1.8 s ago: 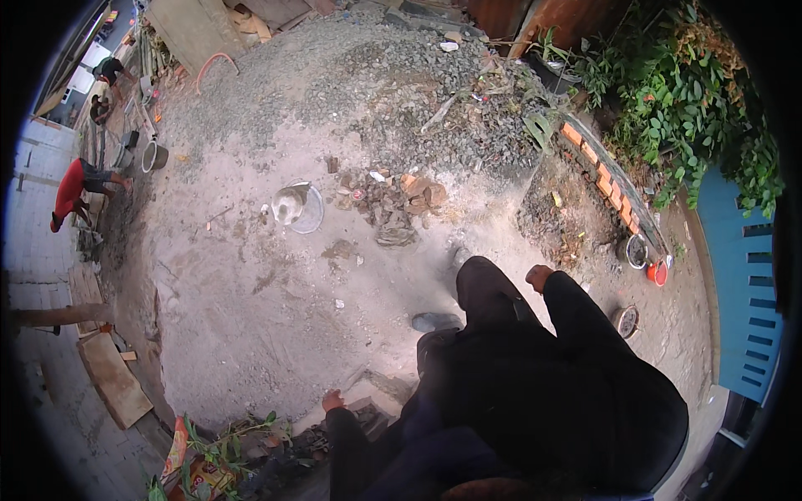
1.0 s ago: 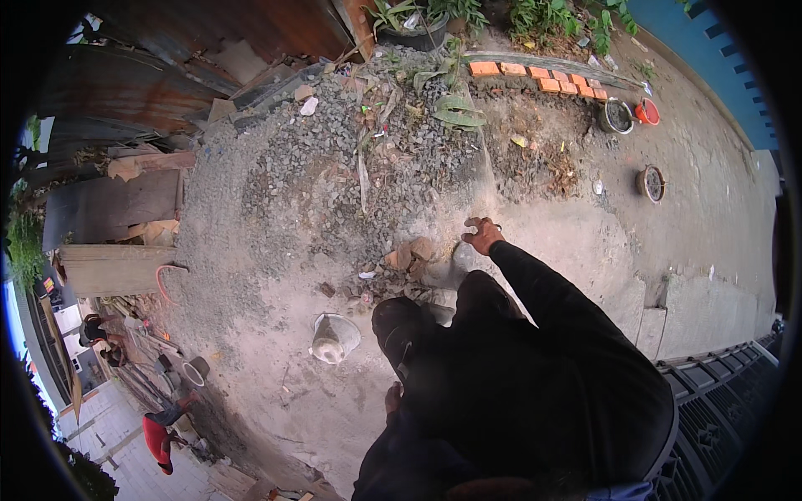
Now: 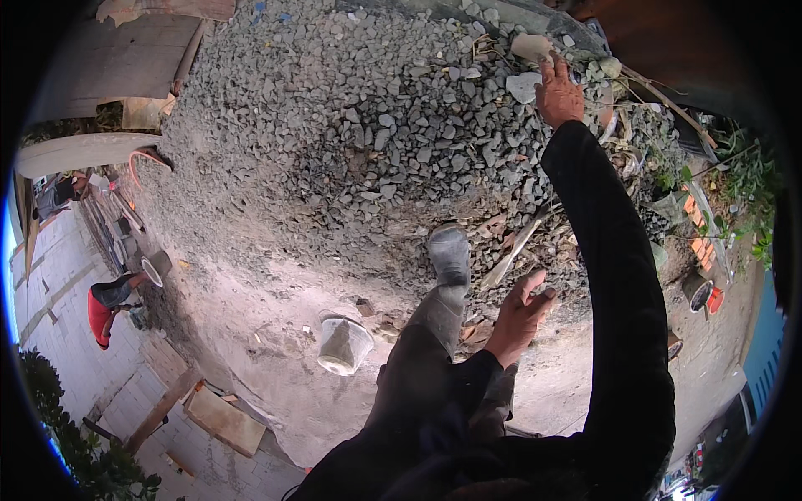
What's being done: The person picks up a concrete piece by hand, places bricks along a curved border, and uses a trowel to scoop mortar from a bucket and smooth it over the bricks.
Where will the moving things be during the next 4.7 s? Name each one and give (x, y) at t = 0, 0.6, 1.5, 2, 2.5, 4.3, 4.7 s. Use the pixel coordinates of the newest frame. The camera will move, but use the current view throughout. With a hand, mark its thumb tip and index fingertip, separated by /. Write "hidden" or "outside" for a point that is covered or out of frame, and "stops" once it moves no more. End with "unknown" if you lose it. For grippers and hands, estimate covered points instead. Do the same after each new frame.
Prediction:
tan flat concrete piece: (530, 48) (526, 109) (534, 228) (520, 446) outside (400, 447) (402, 448)
pale gray concrete piece: (523, 86) (529, 125) (530, 368) (509, 454) outside (411, 445) (415, 447)
left hand: (552, 293)/(545, 274) (567, 268)/(566, 259) (503, 317)/(491, 294) (512, 447)/(516, 429) (506, 499)/(516, 481) (408, 449)/(398, 438) (402, 448)/(398, 444)
right hand: (546, 87)/(544, 62) (540, 114)/(538, 94) (524, 239)/(532, 244) (517, 458)/(519, 450) outside/(528, 484) (536, 430)/(538, 428) (595, 405)/(598, 400)

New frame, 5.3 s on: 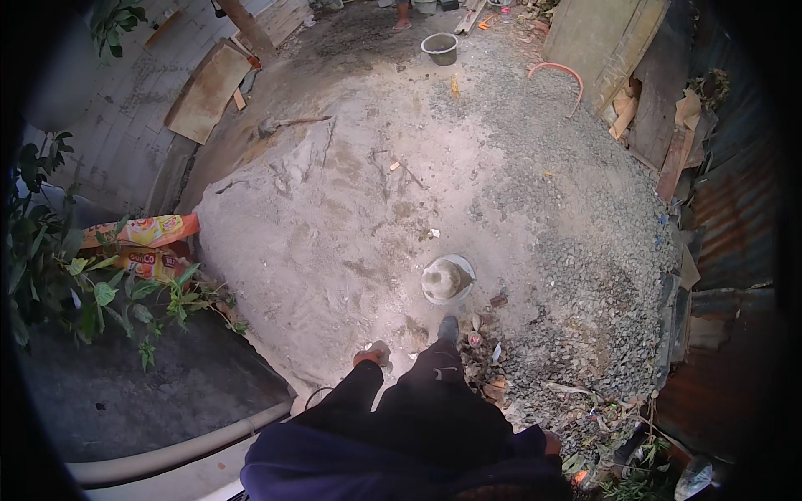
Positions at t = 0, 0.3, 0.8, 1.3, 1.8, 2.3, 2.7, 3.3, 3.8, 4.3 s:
tan flat concrete piece: (380, 351) (369, 295) (380, 273) (402, 185) (407, 90) (417, 33) (442, 4) (495, 5) (508, 15) (510, 16)
pale gray concrete piece: (387, 364) (378, 307) (395, 284) (415, 190) (412, 94) (423, 37) (451, 7) (502, 5) (516, 15) (517, 16)
left hand: (383, 351)/(370, 352) (374, 295)/(359, 301) (388, 265)/(379, 278) (401, 179)/(398, 193) (408, 84)/(397, 95) (417, 28)/(407, 35) (440, 1)/(442, 6) (495, 1)/(494, 7) (507, 11)/(506, 18) (509, 12)/(508, 19)
right hand: (540, 434)/(540, 433) (546, 384)/(547, 381) (578, 264)/(574, 271) (583, 160)/(584, 159) (553, 120)/(553, 125) (539, 53)/(542, 59) (536, 22)/(538, 25) (533, 24)/(535, 26) (543, 39)/(543, 37) (539, 34)/(539, 29)

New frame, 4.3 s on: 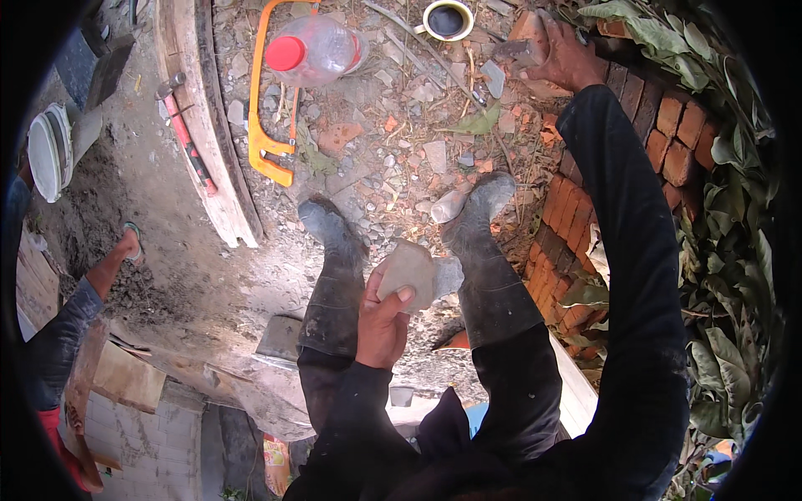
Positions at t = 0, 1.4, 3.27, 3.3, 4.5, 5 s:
tan flat concrete piece: (409, 276) (163, 302) (462, 432) (460, 432) (418, 422) (414, 426)
orange brick: (529, 53) (442, 447) (327, 435) (326, 433) hidden (363, 429)
dark reddish brick: (533, 31) (422, 455) hidden hidden hidden (360, 428)
left hand: (405, 293)/(396, 259) (169, 310)/(155, 254) (458, 436)/(468, 429) (456, 436)/(465, 428) (416, 425)/(422, 419) (414, 428)/(419, 423)
right hand: (530, 73)/(539, 19) (426, 442)/(456, 434) (341, 436)/(327, 426) (340, 434)/(327, 424) (343, 431)/(339, 427) (363, 429)/(361, 427)

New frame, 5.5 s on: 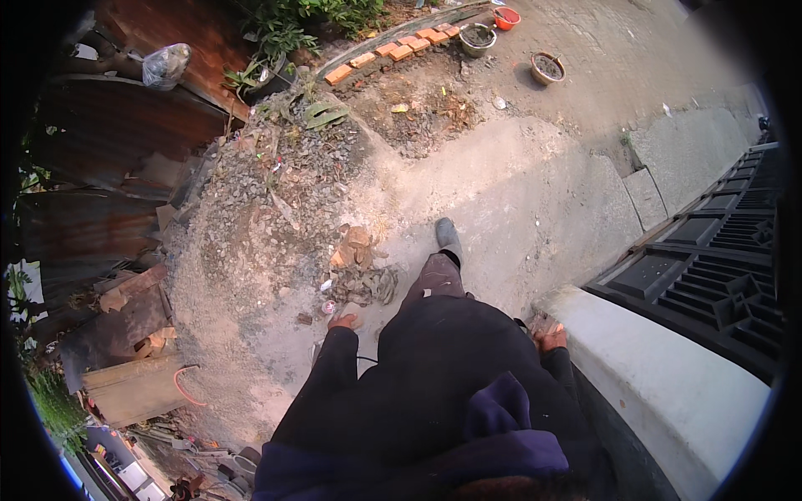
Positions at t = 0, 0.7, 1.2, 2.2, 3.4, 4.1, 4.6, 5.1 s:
tan flat concrete piece: (351, 314) (376, 239) (453, 215) (445, 51) (447, 68) stops
orange brick: (541, 326) (571, 202) (547, 75) (448, 55) (394, 68) (374, 60) stops
dark reddish brick: (535, 332) (567, 220) (548, 90) (457, 67) (408, 87) stops
left hand: (355, 311)/(344, 308) (384, 232)/(371, 238) (460, 212)/(449, 221) (451, 53)/(440, 52) (448, 70)/(447, 70) stops
right hand: (537, 337)/(553, 327) (568, 216)/(571, 213) (544, 79)/(548, 73) (453, 68)/(442, 65) (410, 80)/(401, 74) (386, 72)/(375, 68) (390, 66)/(379, 64) (382, 71)/(372, 67)

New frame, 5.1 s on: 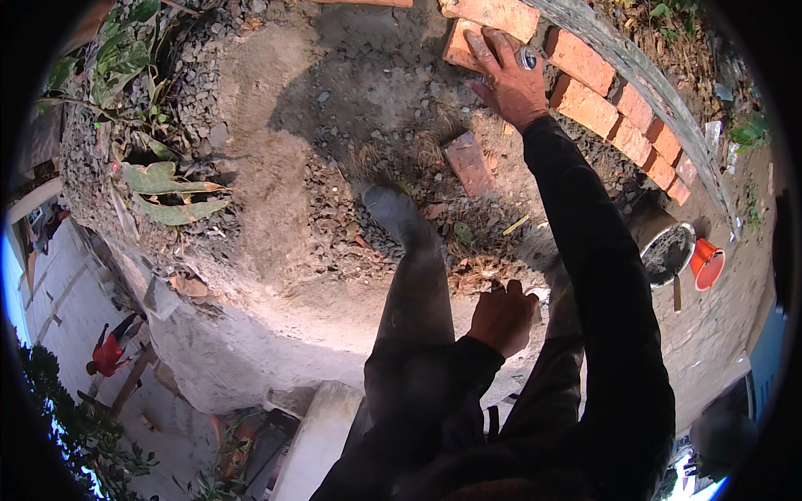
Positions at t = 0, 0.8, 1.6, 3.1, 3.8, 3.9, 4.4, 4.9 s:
tan flat concrete piece: (534, 313) (531, 306) (510, 276) (518, 296) (506, 276) (483, 238) (386, 202) (361, 105)
pale gray concrete piece: hidden hidden hidden hidden hidden hidden (429, 176) (405, 213)
orange brick: (482, 50) (512, 64) stops
dark reddish brick: (469, 164) (469, 164) (470, 164) (398, 34) (390, 38) (385, 42) (375, 42) (375, 42)
left hand: (520, 323)/(526, 309) (517, 317)/(524, 301) (501, 297)/(503, 267) (507, 310)/(511, 295) (510, 289)/(505, 266) (490, 258)/(479, 227) (388, 211)/(400, 182) (374, 211)/(395, 202)
right hand: (486, 69)/(474, 38) (490, 75)/(472, 56) (477, 175)/(496, 143) (422, 48)/(407, 20) (438, 54)/(423, 23) (452, 75)/(448, 43) (436, 226)/(432, 138) (364, 128)/(386, 67)

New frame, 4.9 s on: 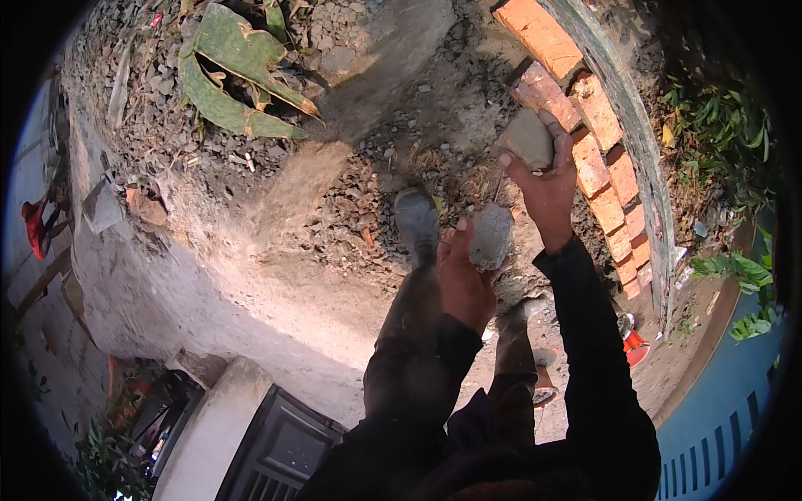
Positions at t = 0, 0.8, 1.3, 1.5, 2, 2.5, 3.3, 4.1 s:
tan flat concrete piece: (526, 140) (494, 31) (495, 31) (490, 36) stops
pale gray concrete piece: (490, 237) (506, 235) (498, 244) (478, 234) (518, 143) outside outside (613, 49)
left hand: (468, 224)/(477, 221) (487, 230)/(483, 235) (482, 244)/(479, 237) (475, 245)/(465, 231) (501, 234)/(473, 206) (505, 219)/(493, 197) (534, 232)/(526, 215) (553, 244)/(546, 218)
right hand: (510, 156)/(541, 118) (479, 45)/(503, 33) (485, 51)/(514, 35) (506, 135)/(520, 113) (530, 153)/(542, 136) (482, 9)/outside (492, 1)/outside (557, 332)/(557, 330)

